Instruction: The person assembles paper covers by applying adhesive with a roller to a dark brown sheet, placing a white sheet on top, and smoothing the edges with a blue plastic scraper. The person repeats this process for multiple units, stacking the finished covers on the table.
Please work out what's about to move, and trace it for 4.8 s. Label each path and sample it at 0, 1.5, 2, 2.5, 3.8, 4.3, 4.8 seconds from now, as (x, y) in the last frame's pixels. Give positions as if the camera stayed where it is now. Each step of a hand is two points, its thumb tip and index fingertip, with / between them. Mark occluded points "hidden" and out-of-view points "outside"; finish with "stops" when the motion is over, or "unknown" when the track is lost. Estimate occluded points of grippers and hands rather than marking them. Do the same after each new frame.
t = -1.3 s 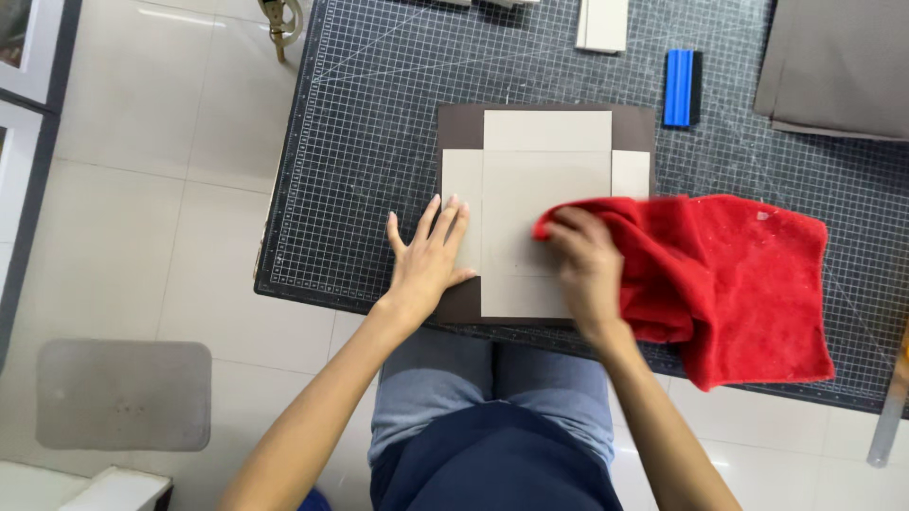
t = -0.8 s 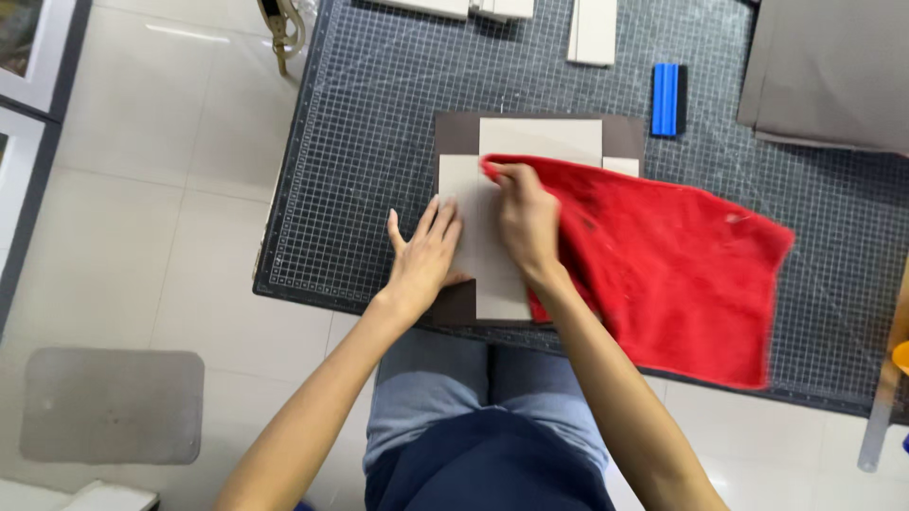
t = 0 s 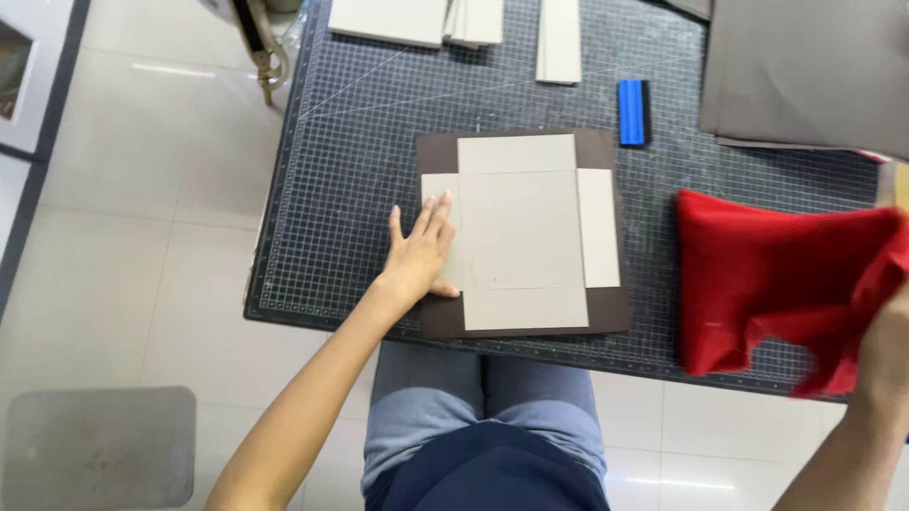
red cloth: (788, 284) (805, 304) stops
dark brown cover sheet with white panels: (521, 233) (528, 231) (529, 247) (532, 236) (540, 269) (504, 211) (500, 211)
blue plastic scraper: (633, 112) (633, 112) (633, 112) (633, 112) (633, 112) (619, 211) (559, 227)
left hand: (453, 294)/(445, 221) (515, 360)/(512, 275) (502, 349)/(511, 281) (502, 336)/(520, 295) (519, 163)/(528, 117) (528, 199)/(508, 155) (529, 201)/(508, 156)
right hand: (860, 269)/(840, 262) (635, 266)/(648, 251) (596, 352)/(595, 301) (594, 349)/(580, 339) (621, 119)/(670, 96) (629, 233)/(627, 200) (558, 229)/(559, 196)

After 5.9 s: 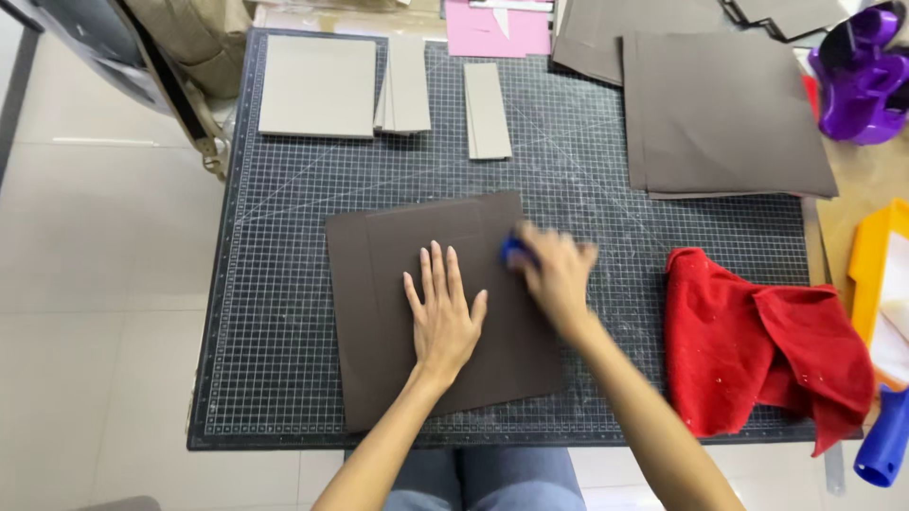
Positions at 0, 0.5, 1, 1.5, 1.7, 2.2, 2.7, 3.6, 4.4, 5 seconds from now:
blue plastic scraper: (516, 251) (561, 321) (510, 253) (515, 347) (508, 317) (515, 208) (523, 218) (544, 313) (551, 361) (519, 307)
left hand: (485, 293)/(448, 250) (506, 309)/(449, 248) (487, 293)/(450, 250) (479, 288)/(452, 248) (480, 289)/(453, 251) (485, 293)/(453, 250) (506, 309)/(454, 250) (486, 290)/(453, 248) stops
right hand: (515, 267)/(525, 238) (553, 325)/(575, 300) (524, 274)/(514, 248) (530, 318)/(504, 307) (530, 334)/(518, 320) (519, 219)/(518, 200) (522, 221)/(517, 202) (548, 334)/(525, 312) (547, 381)/(526, 352) (525, 308)/(519, 287)

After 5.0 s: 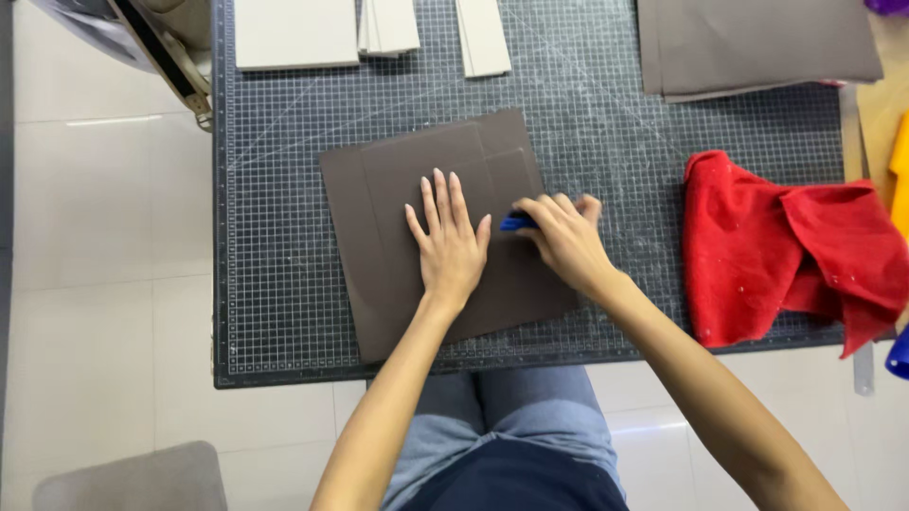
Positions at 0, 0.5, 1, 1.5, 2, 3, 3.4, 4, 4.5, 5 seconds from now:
dark brown cover sheet with white panels: (446, 230) (446, 230) (446, 230) (446, 230) (414, 293) (501, 222) stops
blue plastic scraper: (518, 223) (513, 235) (498, 156) (511, 193) (497, 215) (414, 203) (388, 184) (393, 290) (392, 292) (395, 263)
left hand: (489, 218)/(450, 177) (488, 217)/(451, 176) (490, 217)/(451, 175) (488, 214)/(455, 173) (459, 406)/(448, 340) (442, 357)/(453, 328) (444, 356)/(455, 328) (443, 345)/(454, 320) (445, 353)/(455, 326) (445, 352)/(455, 326)
right hand: (527, 228)/(518, 207) (535, 246)/(517, 229) (514, 169)/(497, 146) (529, 190)/(510, 173) (515, 224)/(487, 196) (444, 204)/(413, 183) (413, 189)/(385, 165) (405, 273)/(368, 265) (412, 282)/(374, 268) (416, 265)/(388, 248)

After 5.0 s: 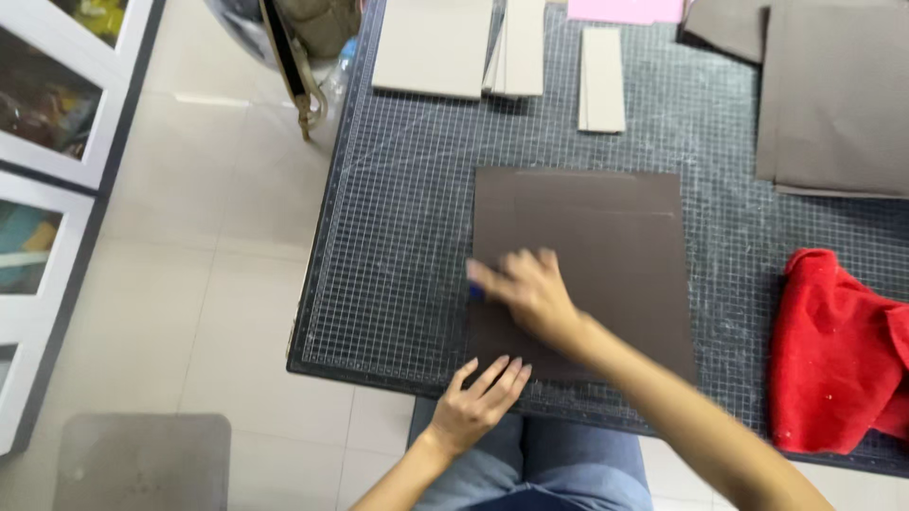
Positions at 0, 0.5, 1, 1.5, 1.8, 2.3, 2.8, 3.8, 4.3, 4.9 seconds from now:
blue plastic scraper: (479, 290) (476, 266) (484, 192) (468, 274) (471, 347) (486, 201) (494, 200) (456, 336) (476, 335) (455, 343)
left hand: (508, 389)/(526, 366) (476, 290)/(473, 285) (486, 203)/(465, 170) (469, 286)/(448, 251) (471, 359)/(455, 319) (482, 213)/(486, 177) (488, 204)/(508, 178) (466, 365)/(481, 338) (492, 365)/(503, 331) (469, 371)/(481, 341)
right hand: (497, 296)/(477, 274) (485, 311)/(480, 283) (568, 287)/(580, 254) stops

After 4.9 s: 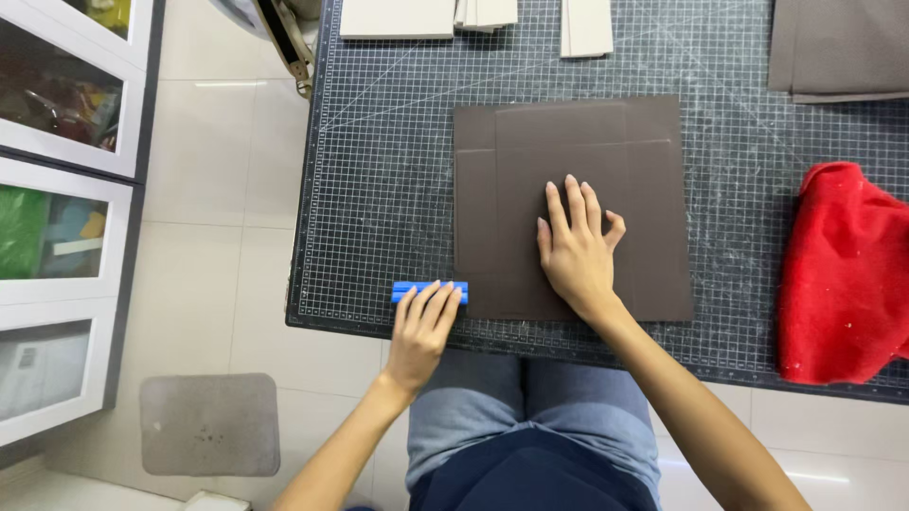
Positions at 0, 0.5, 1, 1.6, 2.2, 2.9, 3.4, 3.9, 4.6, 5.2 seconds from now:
blue plastic scraper: (429, 292) (463, 285) (467, 331) (490, 260) (486, 217) (504, 243) (528, 294) (534, 286) (465, 159) (463, 267)
left hand: (445, 318)/(455, 288) (482, 308)/(489, 276) (485, 352)/(496, 327) (495, 255)/(504, 213) (489, 221)/(497, 181) (505, 246)/(521, 209) (529, 315)/(522, 264) (482, 340)/(505, 295) (482, 325)/(501, 291) (485, 322)/(502, 291)
right hand: (541, 223)/(551, 185) (542, 221)/(552, 185) (544, 220)/(554, 184) (541, 223)/(553, 186) (540, 230)/(551, 192) (546, 226)/(556, 189) (550, 300)/(533, 247) (527, 296)/(532, 258) (499, 175)/(465, 143) (498, 235)/(467, 225)

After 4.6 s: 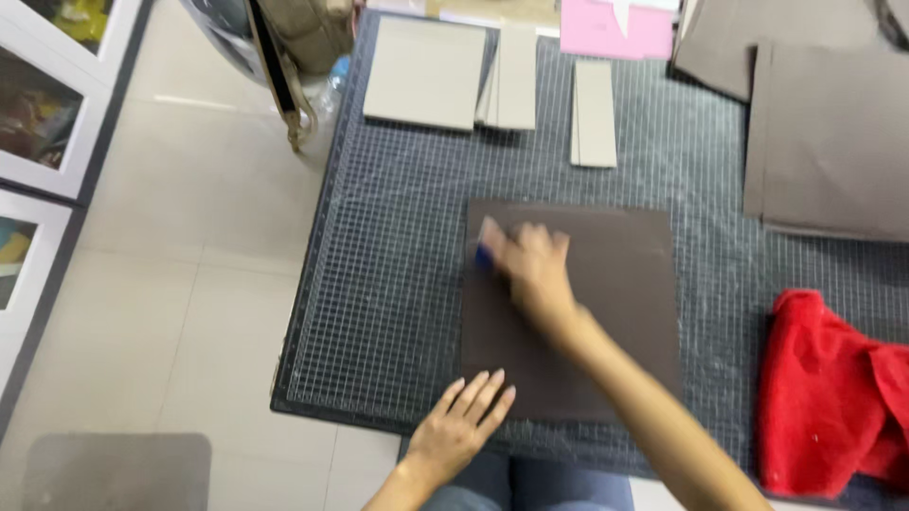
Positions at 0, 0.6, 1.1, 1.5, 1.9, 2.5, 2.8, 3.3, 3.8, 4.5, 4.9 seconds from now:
dark brown cover sheet with white panels: (571, 307) (571, 307) (571, 307) (571, 307) (571, 307) (571, 307) (571, 307) (577, 315) (555, 294) stops
blue plastic scraper: (486, 255) (474, 361) (593, 208) (549, 248) (553, 242) (539, 256) (686, 257) (650, 250) (612, 238) (518, 371) (459, 326)
right hand: (516, 274)/(489, 242) (511, 332)/(481, 319) (586, 234)/(589, 203) (567, 251)/(563, 223) (573, 251)/(581, 234) (552, 261)/(565, 244) (657, 270)/(670, 246) (670, 273)/(657, 247) (615, 257)/(611, 233) (533, 352)/(508, 337) (480, 314)/(453, 300)

